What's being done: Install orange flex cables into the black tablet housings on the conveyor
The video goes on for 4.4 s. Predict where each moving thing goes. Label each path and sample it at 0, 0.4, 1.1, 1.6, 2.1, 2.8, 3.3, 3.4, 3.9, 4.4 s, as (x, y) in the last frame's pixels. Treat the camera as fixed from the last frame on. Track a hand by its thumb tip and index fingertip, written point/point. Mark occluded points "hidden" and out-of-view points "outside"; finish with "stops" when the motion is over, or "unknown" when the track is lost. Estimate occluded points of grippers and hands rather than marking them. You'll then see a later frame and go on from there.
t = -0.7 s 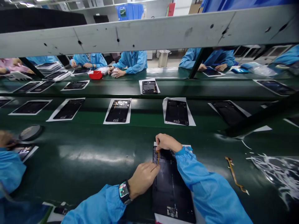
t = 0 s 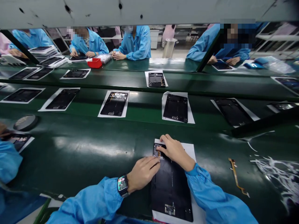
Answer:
orange flex cable: (159, 157) (160, 157) (160, 156) (160, 156) (159, 158) (156, 159) (156, 159) (156, 159) (156, 160) (155, 163)
left hand: (158, 168)/(161, 165) (159, 172)/(161, 169) (158, 172)/(161, 169) (158, 171)/(161, 165) (156, 177)/(159, 171) (154, 179)/(160, 157) (155, 181)/(159, 158) (155, 180)/(159, 158) (155, 182)/(159, 157) (159, 162)/(161, 155)
right hand: (159, 147)/(161, 142) (159, 147)/(162, 142) (159, 147)/(163, 141) (170, 144)/(164, 143) (175, 175)/(172, 174) (158, 173)/(155, 173) (157, 174)/(154, 172) (155, 173)/(153, 174) (158, 173)/(156, 173) (179, 168)/(177, 164)

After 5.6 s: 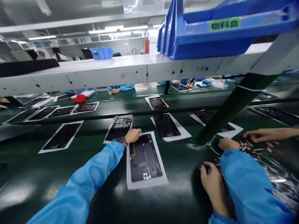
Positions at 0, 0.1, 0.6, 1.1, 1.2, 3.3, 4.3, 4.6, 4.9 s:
black tablet housing: (144, 157) (141, 141) (139, 125) (102, 133) stops
black tablet housing: (119, 129) (119, 129) (119, 129) (108, 131) (106, 132) (146, 211) (147, 207) stops
white paper sheet: (146, 161) (141, 142) (139, 127) (102, 134) stops
white paper sheet: (118, 129) (118, 129) (118, 129) (108, 132) (107, 134) (146, 215) (147, 210) stops
orange flex cable: (134, 151) (132, 135) (132, 121) (100, 129) stops
orange flex cable: hidden hidden (203, 179) (195, 183) (193, 185) hidden (133, 178) stops
left hand: (142, 136)/(140, 135) (141, 126)/(139, 124) (127, 124)/(126, 122) (108, 144)/(110, 143) (106, 144)/(109, 143) (151, 166)/(150, 164) (128, 190)/(132, 186) (129, 190)/(133, 186) (130, 191)/(134, 187)
right hand: (201, 166)/(203, 165) (201, 167)/(201, 167) (205, 167)/(208, 171) (198, 168)/(200, 170) (198, 169)/(200, 171) unknown

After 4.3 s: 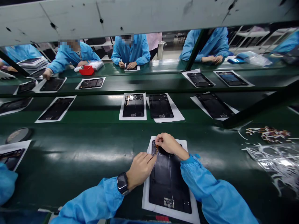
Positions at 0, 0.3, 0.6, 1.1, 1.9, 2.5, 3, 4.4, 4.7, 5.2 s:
left hand: (154, 161)/(157, 158) (155, 162)/(158, 159) (155, 163)/(159, 160) (156, 164)/(159, 161) (157, 166)/(160, 163) (157, 167)/(160, 165) (156, 172)/(160, 164) (150, 171)/(152, 160) stops
right hand: (157, 143)/(157, 144) (156, 143)/(158, 141) (156, 143)/(159, 139) (157, 145)/(158, 140) (158, 145)/(159, 140) (158, 145)/(159, 140) (172, 149)/(166, 149) (155, 167)/(155, 169) (155, 169)/(153, 168) (158, 172)/(155, 168)

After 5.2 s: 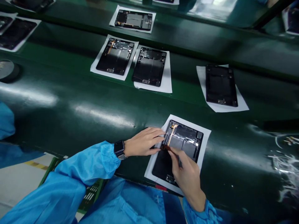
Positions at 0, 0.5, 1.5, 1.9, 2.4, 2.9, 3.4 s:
left hand: (160, 150)/(166, 141) (160, 150)/(165, 141) (161, 150)/(162, 146) stops
right hand: (171, 154)/(169, 150) (166, 149)/(163, 150) (170, 150)/(169, 150) (165, 150)/(164, 151) (167, 150)/(165, 150) (167, 150)/(166, 151) (237, 199)/(234, 200)

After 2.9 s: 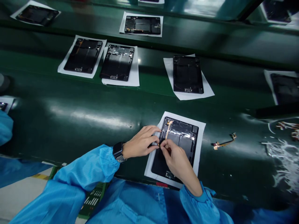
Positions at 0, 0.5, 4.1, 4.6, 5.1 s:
black tablet housing: (117, 63) (117, 63) hidden (158, 130) (187, 157)
white paper sheet: (121, 65) (121, 65) hidden (164, 131) (195, 166)
orange flex cable: (167, 133) (191, 55) stops
orange flex cable: (225, 142) (225, 142) hidden hidden (275, 191)
right hand: (163, 146)/(162, 148) (236, 189)/(234, 190) unknown

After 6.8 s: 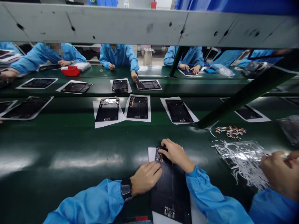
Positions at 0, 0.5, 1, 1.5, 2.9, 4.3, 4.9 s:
black tablet housing: (171, 185) (171, 185) (171, 185) (171, 185) (171, 185) (187, 178) (176, 139)
orange flex cable: (160, 159) (162, 160) (162, 159) (168, 155) (177, 160) (178, 161) (171, 129)
orange flex cable: hidden hidden hidden hidden (220, 163) (220, 163) (212, 155)
left hand: (159, 174)/(161, 171) (161, 175)/(162, 172) (161, 174)/(163, 171) (166, 173)/(167, 166) (173, 190)/(177, 179) (181, 154)/(181, 150) (179, 117)/(180, 118)
right hand: (161, 150)/(163, 147) (162, 151)/(165, 147) (163, 150)/(166, 147) (178, 151)/(172, 150) (184, 176)/(177, 172) (203, 160)/(198, 160) (212, 149)/(212, 151)

